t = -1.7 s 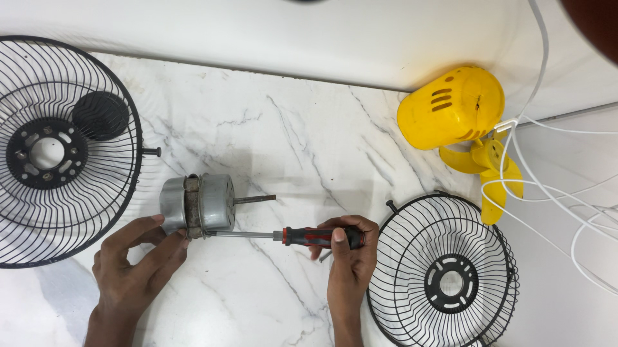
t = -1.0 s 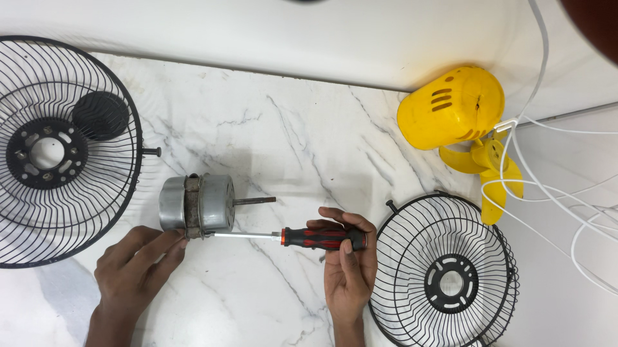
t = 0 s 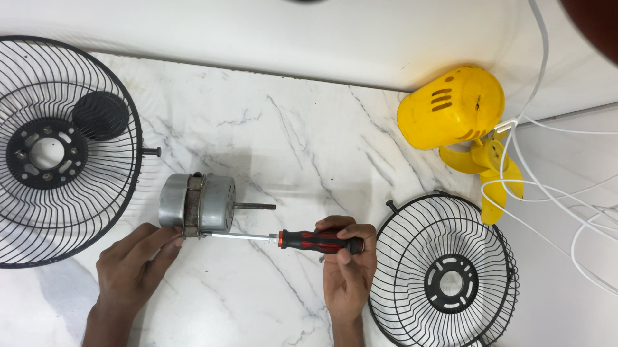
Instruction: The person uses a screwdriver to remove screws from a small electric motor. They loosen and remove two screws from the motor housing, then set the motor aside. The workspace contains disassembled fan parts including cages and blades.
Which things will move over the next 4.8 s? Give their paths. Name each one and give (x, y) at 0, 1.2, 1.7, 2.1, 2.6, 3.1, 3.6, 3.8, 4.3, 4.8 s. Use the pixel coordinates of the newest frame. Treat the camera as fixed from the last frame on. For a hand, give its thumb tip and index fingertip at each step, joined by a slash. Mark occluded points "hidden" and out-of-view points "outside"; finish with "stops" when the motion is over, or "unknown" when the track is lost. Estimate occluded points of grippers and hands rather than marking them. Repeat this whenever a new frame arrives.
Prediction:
right hand: (345, 249)/(342, 232) (338, 239)/(344, 216) (344, 231)/(341, 223) (330, 247)/(343, 225) (333, 255)/(346, 229) (341, 243)/(346, 234) (371, 240)/(343, 220) (361, 239)/(340, 226) (336, 244)/(342, 223) (342, 229)/(337, 225)

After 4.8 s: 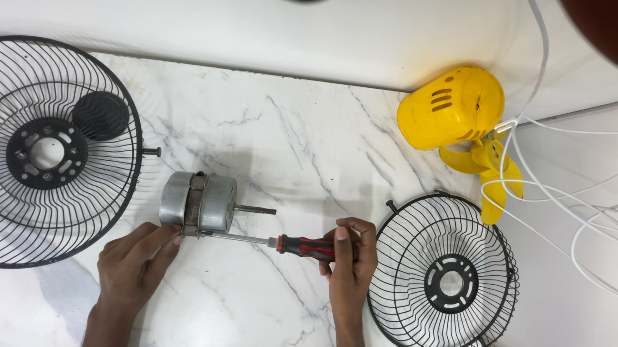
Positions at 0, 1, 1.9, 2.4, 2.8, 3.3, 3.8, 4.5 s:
red and black screwdriver: (289, 245) (292, 238) (289, 238) (288, 241) (289, 239) (302, 238) (301, 236) (291, 236)
left hand: (180, 238)/(172, 228) (182, 240)/(173, 229) (179, 238)/(173, 227) (179, 238)/(173, 227) (180, 237)/(173, 227) (195, 240)/(186, 231) (194, 239)/(181, 229) (182, 237)/(172, 223)
right hand: (343, 229)/(338, 225) (334, 249)/(346, 231) (340, 232)/(337, 225) (337, 234)/(335, 231) (329, 246)/(337, 230) (343, 251)/(359, 229) (356, 237)/(358, 223) (337, 245)/(345, 226)

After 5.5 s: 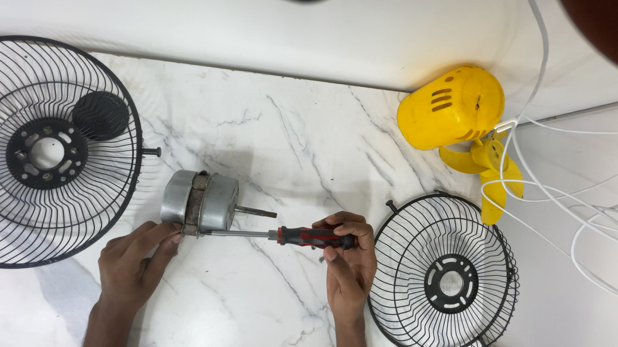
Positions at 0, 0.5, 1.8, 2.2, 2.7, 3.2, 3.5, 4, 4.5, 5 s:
silver electric fan motor: (199, 200) (187, 205) (168, 198) (167, 198) (167, 200) (168, 199) (170, 198) (169, 202) (171, 198) (181, 202)
red and black screwdriver: (289, 236) (278, 234) (263, 220) (262, 225) (262, 229) (262, 232) (263, 229) (266, 236) (266, 232) (274, 234)
left hand: (180, 237)/(171, 223) (164, 243)/(157, 230) (151, 232)/(141, 222) (147, 234)/(138, 223) (152, 232)/(138, 226) (151, 228)/(138, 222) (152, 226)/(138, 222) (153, 232)/(142, 227) (155, 227)/(143, 223) (162, 233)/(152, 231)
right hand: (329, 247)/(337, 233) (318, 231)/(320, 226) (302, 214)/(301, 209) (292, 232)/(302, 209) (289, 237)/(293, 218) (286, 241)/(291, 223) (286, 240)/(292, 221) (291, 248)/(291, 240) (295, 245)/(303, 227) (302, 244)/(313, 229)

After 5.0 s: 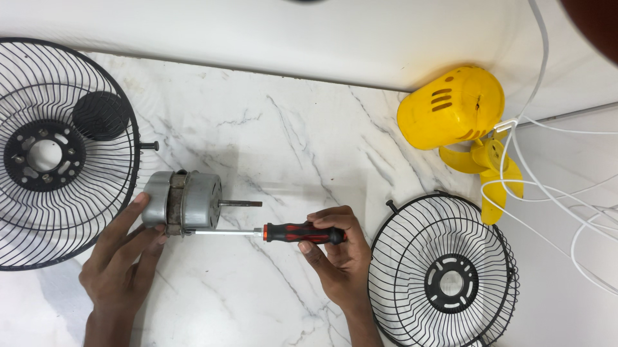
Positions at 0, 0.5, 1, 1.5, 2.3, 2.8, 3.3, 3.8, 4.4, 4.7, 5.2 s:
silver electric fan motor: (182, 201) (183, 202) (182, 203) (165, 202) (172, 201) stops
red and black screwdriver: (274, 232) (275, 234) (272, 233) (256, 229) (265, 234) (262, 233) (267, 230) stops
left hand: (164, 232)/(153, 229) (164, 235)/(154, 225) (163, 232)/(149, 227) (142, 231)/(132, 229) (155, 230)/(144, 228) (153, 234)/(140, 231) (157, 234)/(144, 231) (157, 234)/(142, 230) (161, 238)/(150, 233) (162, 239)/(151, 232) (160, 234)/(149, 232)
right hand: (302, 242)/(313, 227) (311, 244)/(325, 217) (309, 240)/(319, 224) (291, 236)/(302, 221) (304, 240)/(310, 223) (293, 249)/(304, 229) (298, 238)/(311, 208) (299, 238)/(302, 228) (310, 232)/(320, 210) (312, 224)/(315, 213) (313, 233)/(318, 215)

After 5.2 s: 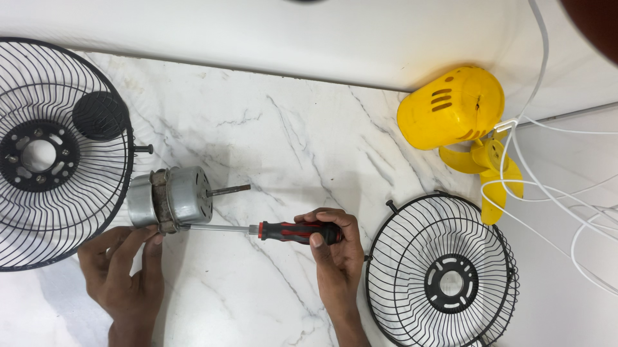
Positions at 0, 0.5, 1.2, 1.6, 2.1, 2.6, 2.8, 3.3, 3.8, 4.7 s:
right hand: (312, 234)/(318, 217) (309, 231)/(312, 211) (309, 231)/(313, 218) (309, 239)/(317, 219) (306, 240)/(318, 220) (321, 230)/(324, 197) (318, 235)/(318, 211) (311, 242)/(320, 211) (309, 237)/(318, 223) (309, 235)/(320, 217)

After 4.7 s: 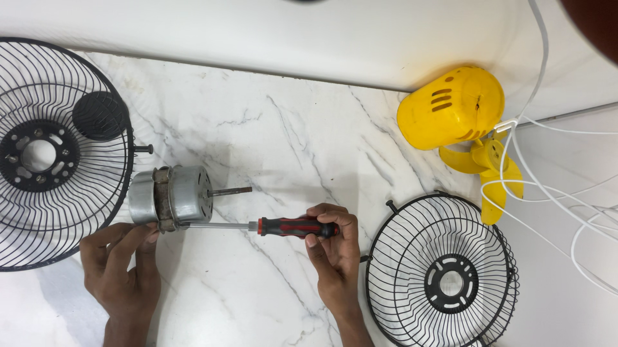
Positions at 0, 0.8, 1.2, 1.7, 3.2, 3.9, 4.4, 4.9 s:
right hand: (309, 235)/(320, 218) (318, 242)/(321, 226) (312, 237)/(325, 215) (321, 232)/(322, 219) (307, 241)/(316, 232) (323, 225)/(319, 215) (331, 232)/(328, 211) (319, 229)/(315, 213)

